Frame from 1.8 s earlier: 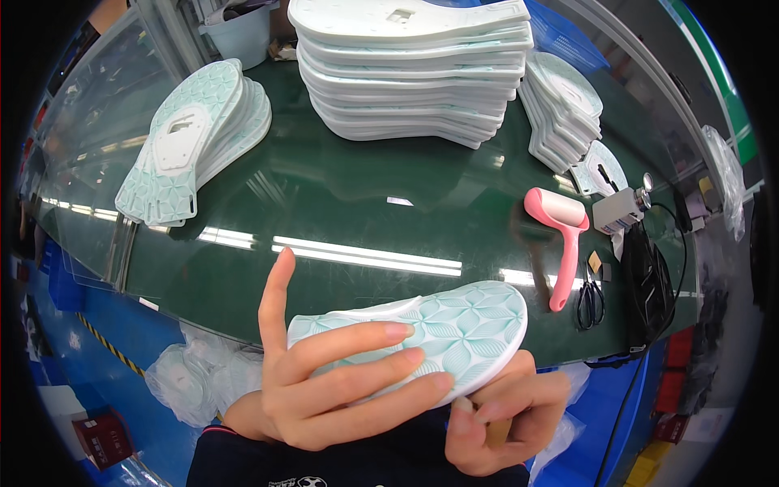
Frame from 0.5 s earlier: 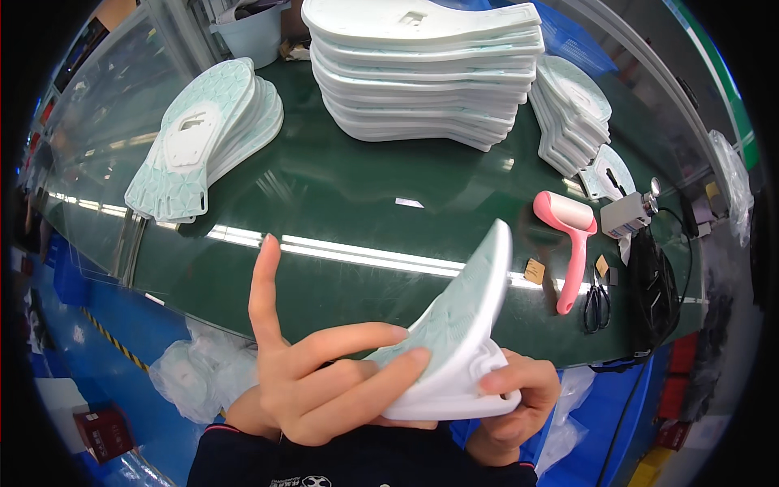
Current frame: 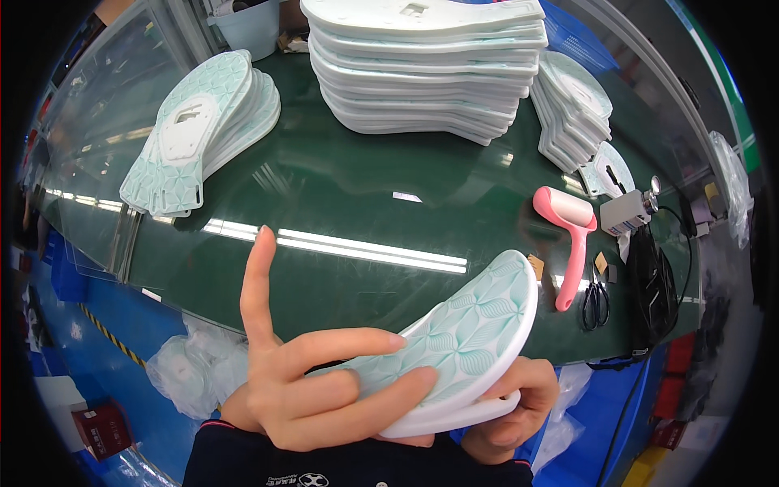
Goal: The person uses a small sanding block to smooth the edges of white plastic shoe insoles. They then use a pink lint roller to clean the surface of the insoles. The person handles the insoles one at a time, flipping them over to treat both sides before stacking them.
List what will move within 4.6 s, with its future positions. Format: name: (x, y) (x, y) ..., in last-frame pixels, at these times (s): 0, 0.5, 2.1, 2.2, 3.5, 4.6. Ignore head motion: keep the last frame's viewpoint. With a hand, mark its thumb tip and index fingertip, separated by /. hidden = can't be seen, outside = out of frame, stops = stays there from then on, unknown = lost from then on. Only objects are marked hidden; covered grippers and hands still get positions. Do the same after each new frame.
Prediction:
white plastic insole with teal pattern: (450, 353) (420, 298) (446, 318) (449, 319) (430, 301) (391, 354)
small tan sanding block: (536, 267) (536, 267) (496, 422) (498, 423) (507, 275) (507, 275)
pink lint roller: (572, 233) (572, 233) (572, 233) (572, 233) (553, 399) (527, 383)
left hand: (426, 427)/(409, 372) (393, 327)/(400, 310) (407, 349)/(445, 352) (407, 350)/(446, 353) (396, 334)/(401, 318) (390, 357)/(369, 342)
right hand: (479, 450)/(488, 379) (543, 285)/(560, 261) (426, 415)/(456, 402) (426, 415)/(456, 401) (608, 411)/(594, 356) (615, 346)/(575, 329)

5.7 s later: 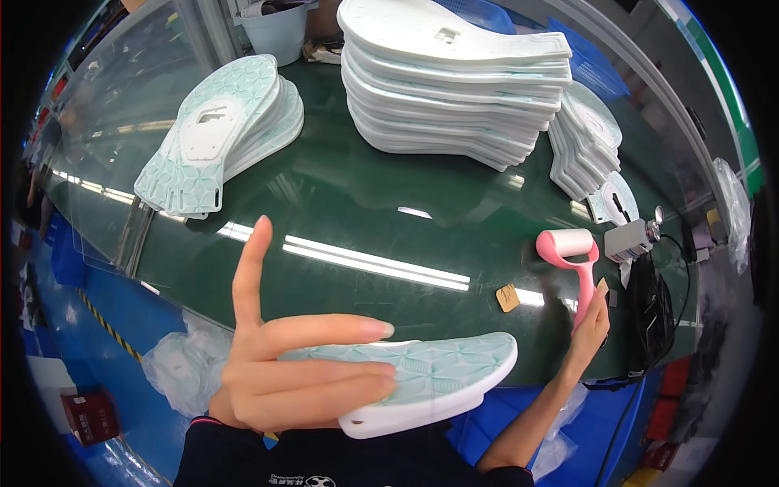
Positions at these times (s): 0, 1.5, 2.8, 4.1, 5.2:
white plastic insole with teal pattern: (414, 375) (430, 342) (451, 348) (374, 202) (443, 26)
pink lint roller: (579, 268) (610, 285) stops
left hand: (380, 381)/(379, 380) (380, 330)/(377, 314) (429, 402)/(421, 377) (157, 173)/(235, 131) (319, 49)/(301, 21)
right hand: (604, 292)/(593, 289) (465, 383)/(520, 338) (470, 349)/(471, 306) (608, 266)/(579, 218) (546, 94)/(573, 55)

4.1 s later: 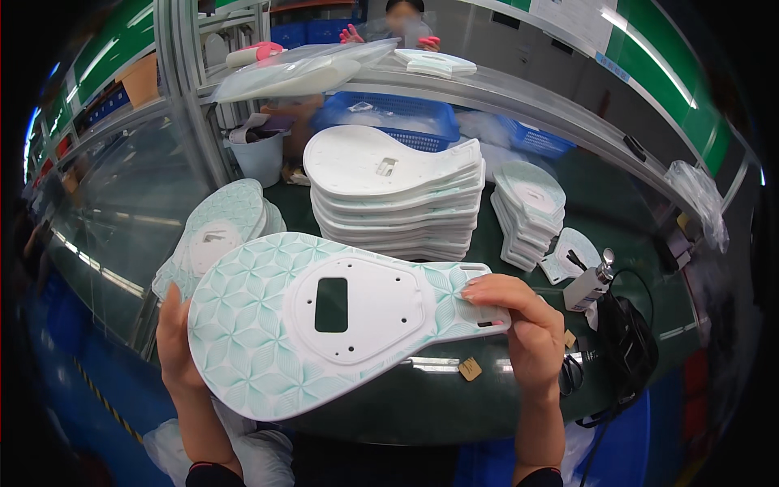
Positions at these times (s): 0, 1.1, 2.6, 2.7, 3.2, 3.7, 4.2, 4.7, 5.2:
white plastic insole with teal pattern: (335, 314) (384, 161) stops
white plastic insole with teal pattern: (212, 234) (212, 234) (283, 323) (329, 385) (440, 375) (445, 370) (451, 382) (443, 380) (438, 376)
left hand: (198, 291)/(244, 264) (295, 190)/(280, 161) (270, 327)/(270, 296) (330, 384)/(335, 351) (366, 406)/(331, 334) (381, 423)/(357, 347) (345, 418)/(349, 362) (381, 430)/(351, 354) (315, 379)/(374, 361)
right hand: (514, 327)/(478, 301) (458, 207)/(480, 163) (383, 419)/(378, 361) (387, 421)/(379, 359) (481, 408)/(474, 371) (512, 421)/(503, 381) (516, 435)/(541, 387) (538, 437)/(532, 380) (536, 415)/(515, 376)

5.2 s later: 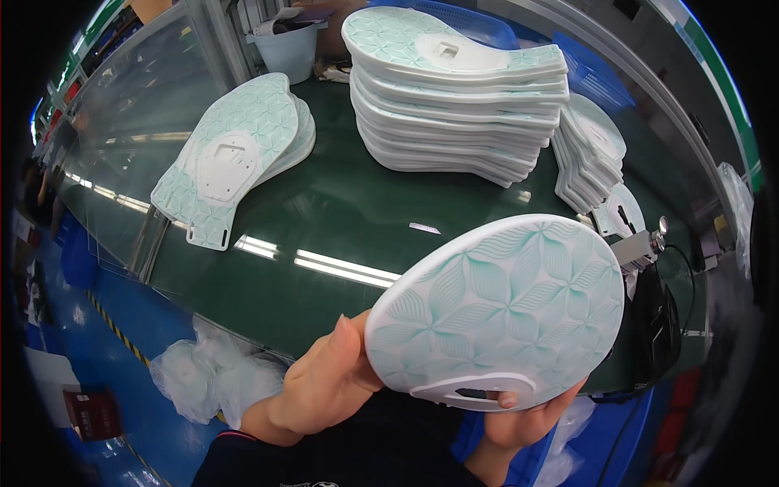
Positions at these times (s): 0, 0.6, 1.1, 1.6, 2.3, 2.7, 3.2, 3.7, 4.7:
white plastic insole with teal pattern: (493, 323) (478, 328) (483, 332) (462, 327) (449, 303) (463, 298) (574, 241) (572, 223) (460, 311)
left hand: (336, 315)/(418, 292) (293, 340)/(384, 305) (312, 347)/(396, 314) (257, 332)/(347, 282) (234, 298)/(289, 240) (256, 271)/(327, 225) (410, 422)/(461, 351) (440, 429)/(423, 277) (279, 309)/(424, 248)
right hand: (577, 386)/(563, 335) (573, 386)/(557, 330) (575, 390)/(562, 333) (566, 387)/(541, 324) (561, 380)/(506, 321) (548, 375)/(479, 317) (705, 250)/(621, 158) (600, 298)/(589, 184) (531, 377)/(557, 300)

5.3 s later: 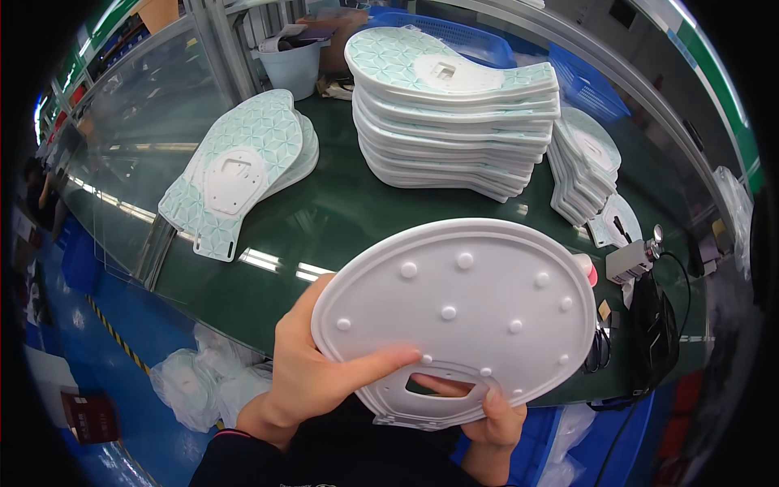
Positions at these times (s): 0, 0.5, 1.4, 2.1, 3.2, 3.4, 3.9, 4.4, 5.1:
white plastic insole with teal pattern: (450, 329) (430, 328) (529, 267) (479, 278) (398, 334) (399, 327) (405, 334) (406, 338) (416, 343)
small tan sanding block: hidden hidden hidden hidden (535, 346) (529, 394) (503, 416) (505, 418) (509, 421)
left hand: (411, 346)/(386, 285) (238, 300)/(311, 273) (429, 473)/(446, 352) (425, 440)/(446, 373) (409, 396)/(413, 314) (416, 388)/(418, 309) (430, 399)/(424, 329) (430, 398)/(431, 343) (440, 398)/(445, 341)
right hand: (488, 395)/(473, 343) (463, 415)/(451, 340) (658, 259)/(601, 177) (601, 304)/(544, 220) (545, 339)/(554, 337) (540, 376)/(559, 361) (459, 417)/(504, 398) (451, 405)/(503, 391) (474, 401)/(514, 397)

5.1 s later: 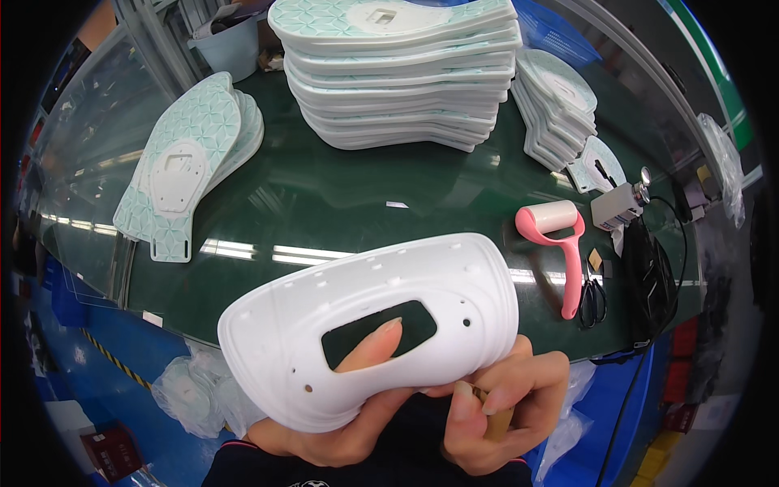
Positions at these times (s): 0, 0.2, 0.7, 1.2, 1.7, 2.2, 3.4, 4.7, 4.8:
white plastic insole with teal pattern: (371, 329) (377, 327) (376, 328) (365, 323) (396, 304) (445, 276) (420, 358) (382, 340) (385, 333)
small tan sanding block: (493, 416) (488, 413) (492, 416) (522, 288) hidden hidden (489, 273) stops
pink lint roller: (562, 241) (562, 241) (562, 241) (562, 241) (562, 241) (562, 241) (562, 241) (589, 259) (573, 353)
left hand: (412, 388)/(402, 325) (412, 389)/(400, 323) (411, 390)/(401, 321) (304, 335)/(341, 234) (268, 243)/(362, 211) (414, 386)/(406, 316) (380, 396)/(383, 397) (373, 372)/(374, 368) (379, 362)/(385, 357)
right hand: (451, 392)/(497, 386) (429, 398)/(480, 387) (431, 397)/(481, 388) (534, 273)/(538, 266) (521, 374)/(456, 346) (558, 259)/(486, 217) (466, 389)/(515, 309) (599, 290)/(626, 255) (592, 351)/(612, 324)

